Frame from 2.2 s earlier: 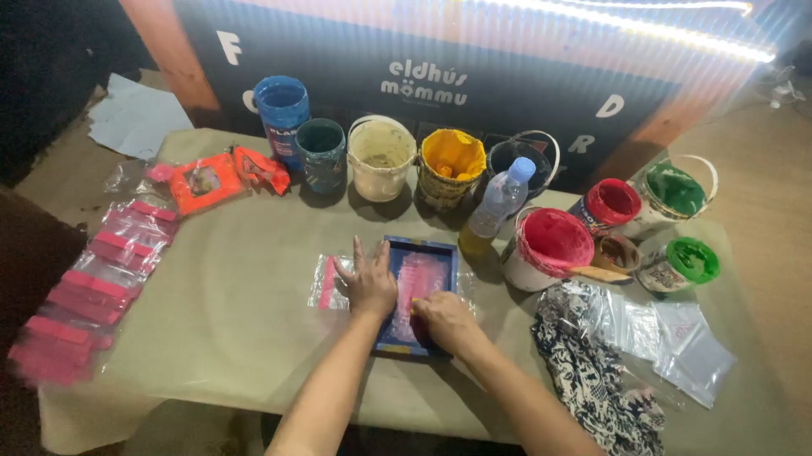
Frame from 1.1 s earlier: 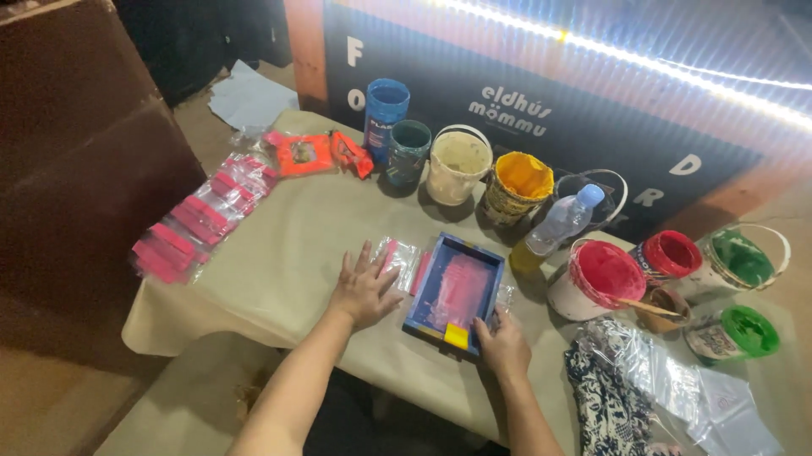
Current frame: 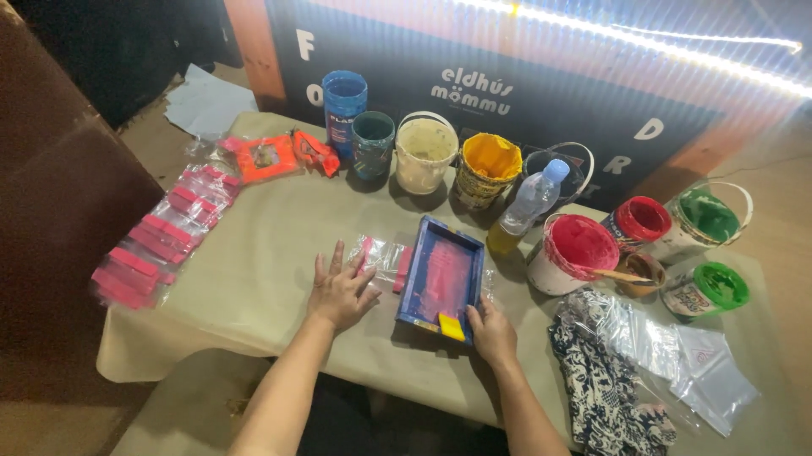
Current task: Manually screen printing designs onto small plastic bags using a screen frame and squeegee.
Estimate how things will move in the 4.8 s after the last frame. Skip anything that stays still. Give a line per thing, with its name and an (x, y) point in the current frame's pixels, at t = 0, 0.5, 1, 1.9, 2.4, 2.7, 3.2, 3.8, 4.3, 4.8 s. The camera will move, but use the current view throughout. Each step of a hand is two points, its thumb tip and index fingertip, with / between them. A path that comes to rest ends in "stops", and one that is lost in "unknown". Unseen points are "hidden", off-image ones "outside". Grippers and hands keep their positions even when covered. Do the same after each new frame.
blue screen printing frame: (441, 279) (443, 279) (481, 280) (488, 307) (488, 306) (489, 307) (487, 311) (433, 277) stops
small yellow squeegee: (450, 327) (454, 328) (501, 339) (511, 356) (511, 357) (510, 358) (509, 359) (451, 324) stops
strip of clear plastic bags with pink stripes: (400, 267) (400, 267) (400, 267) (400, 267) (400, 273) (401, 273) (367, 268) stops
left hand: (379, 290)/(375, 272) (377, 288)/(374, 271) (365, 282)/(358, 268) (378, 287)/(382, 260) (330, 256)/(337, 259) (342, 246)/(349, 255) (290, 248)/(298, 253) (407, 341)/(388, 305) (395, 333)/(388, 306) (395, 329)/(392, 307)
right hand: (467, 309)/(474, 296) (471, 306)/(477, 295) (504, 318)/(502, 306) (520, 335)/(525, 315) (521, 336)/(527, 318) (522, 338)/(528, 317) (520, 338)/(526, 317) (461, 299)/(466, 288) (461, 305)/(472, 292) (464, 308)/(472, 292)

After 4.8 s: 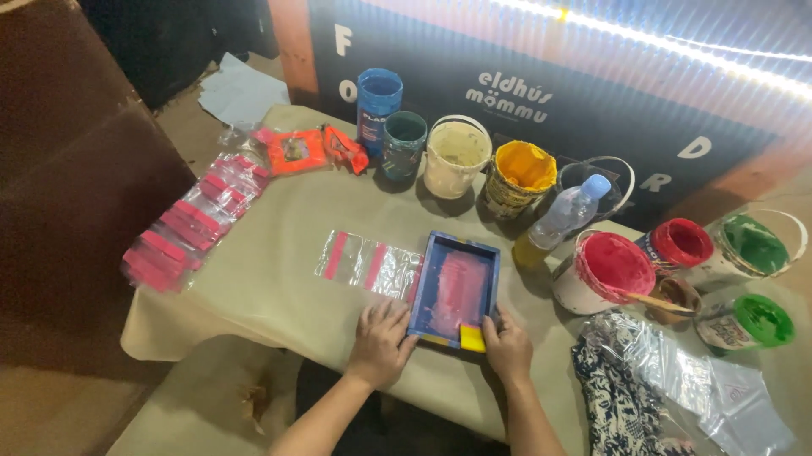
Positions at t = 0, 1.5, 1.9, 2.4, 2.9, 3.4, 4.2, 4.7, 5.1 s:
small yellow squeegee: (472, 338) (469, 339) (470, 339) (476, 336) (480, 336) (483, 338) (468, 332) (466, 338) (472, 315)
left hand: (417, 337)/(415, 313) (412, 338)/(413, 315) (412, 337)/(412, 312) (413, 334)/(412, 311) (410, 332)/(414, 308) (411, 335)/(413, 312) (411, 302)/(407, 276) (435, 290)/(440, 266) (429, 296)/(438, 270)
right hand: (487, 319)/(496, 304) (484, 322)/(496, 309) (488, 325)/(495, 309) (495, 324)/(500, 307) (498, 325)/(503, 309) (503, 327)/(506, 311) (486, 343)/(489, 323) (469, 357)/(472, 340) (482, 317)/(475, 310)

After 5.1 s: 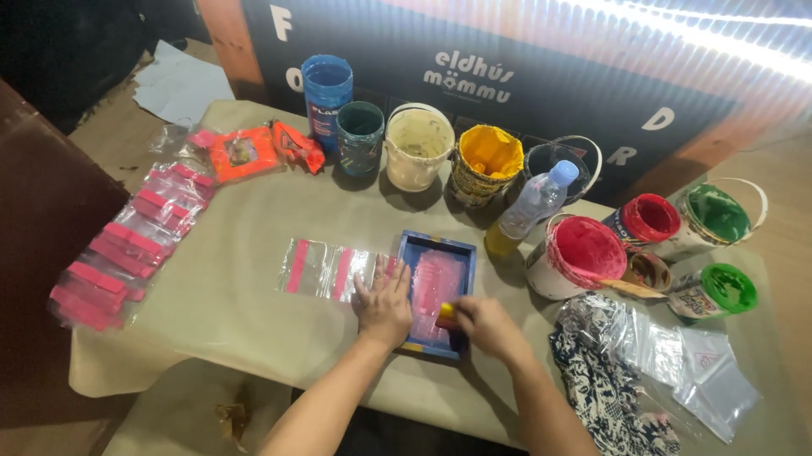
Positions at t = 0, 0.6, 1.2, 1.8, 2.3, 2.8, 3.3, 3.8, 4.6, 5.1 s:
small yellow squeegee: (447, 314) (437, 278) (435, 274) (432, 279) (432, 316) (425, 265) (429, 294) (433, 326) (430, 317) (434, 306)
right hand: (456, 316)/(449, 308) (442, 277)/(438, 270) (439, 270)/(442, 273) (438, 286)/(439, 285) (441, 323)/(441, 327) (434, 271)/(429, 272) (437, 333)/(441, 333) (435, 333)/(445, 335) (431, 332)/(433, 333) (442, 277)/(438, 281)

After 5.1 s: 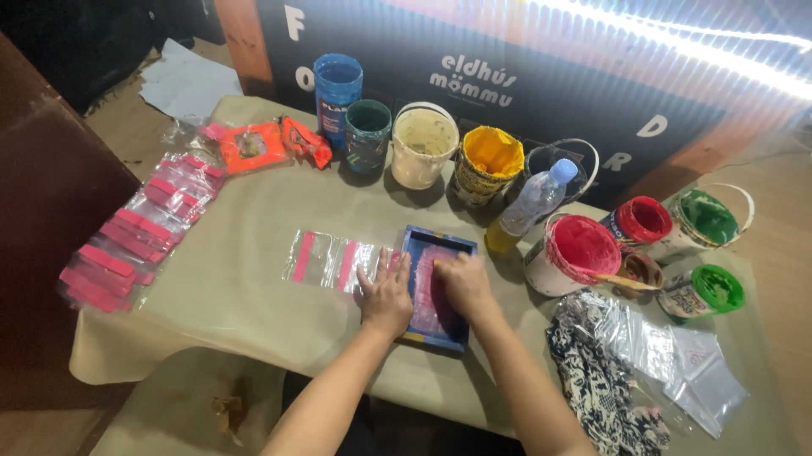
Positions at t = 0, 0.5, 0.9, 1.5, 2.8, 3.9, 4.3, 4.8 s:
small yellow squeegee: (435, 299) (439, 286) (441, 255) (432, 295) (456, 245) (439, 246) (438, 285) (437, 288)
right hand: (443, 271)/(440, 276) (441, 290)/(445, 285) (445, 258)/(448, 252) (433, 307)/(433, 312) (457, 250)/(457, 246) (441, 248)/(437, 252) (440, 301)/(439, 306) (444, 305)/(445, 294)

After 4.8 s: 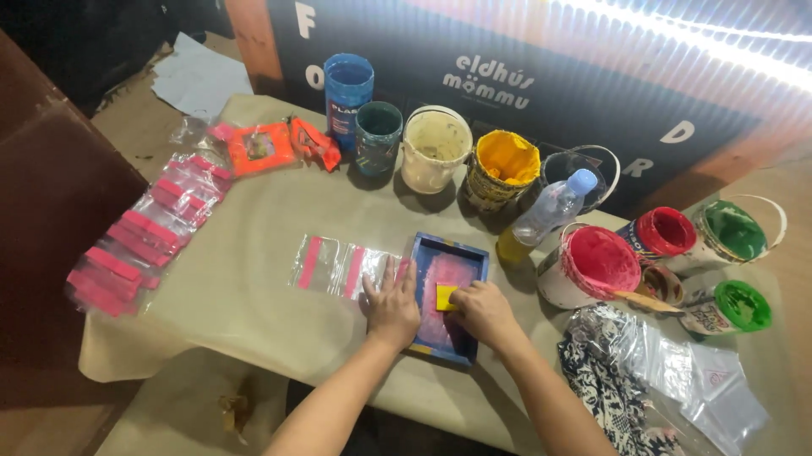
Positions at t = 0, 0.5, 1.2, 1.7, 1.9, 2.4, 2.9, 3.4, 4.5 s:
small yellow squeegee: (445, 298) (445, 297) (445, 290) (451, 259) (452, 256) (448, 269) (451, 263) (444, 267) (444, 278)
right hand: (452, 315)/(453, 305) (452, 308)/(453, 302) (452, 303)/(454, 295) (466, 255)/(458, 250) (464, 247)/(459, 243) (451, 274)/(453, 260) (459, 261)/(463, 262) (452, 268)/(446, 268) (445, 286)/(449, 281)

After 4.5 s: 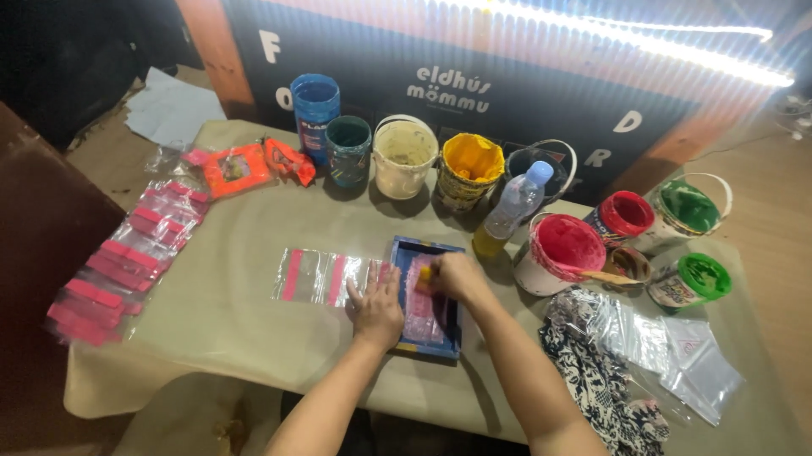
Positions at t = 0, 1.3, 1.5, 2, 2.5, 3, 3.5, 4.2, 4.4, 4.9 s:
small yellow squeegee: (426, 276) (423, 252) (420, 270) (419, 326) (419, 325) (438, 269) (419, 297) (431, 343) (428, 335) (445, 331)
left hand: (388, 302)/(397, 271) (388, 301)/(396, 269) (388, 300)/(396, 269) (392, 304)/(395, 266) (388, 301)/(398, 271) (386, 300)/(398, 271) (389, 300)/(397, 267) (394, 300)/(380, 263) (387, 315)/(375, 289) (441, 330)/(434, 321)
right hand: (427, 283)/(431, 279) (432, 253)/(434, 256) (431, 274)/(430, 280) (432, 333)/(431, 334) (429, 331)/(427, 331) (438, 273)/(441, 266) (432, 303)/(428, 306) (433, 351)/(435, 341) (435, 343)/(432, 334) (446, 328)/(440, 321)

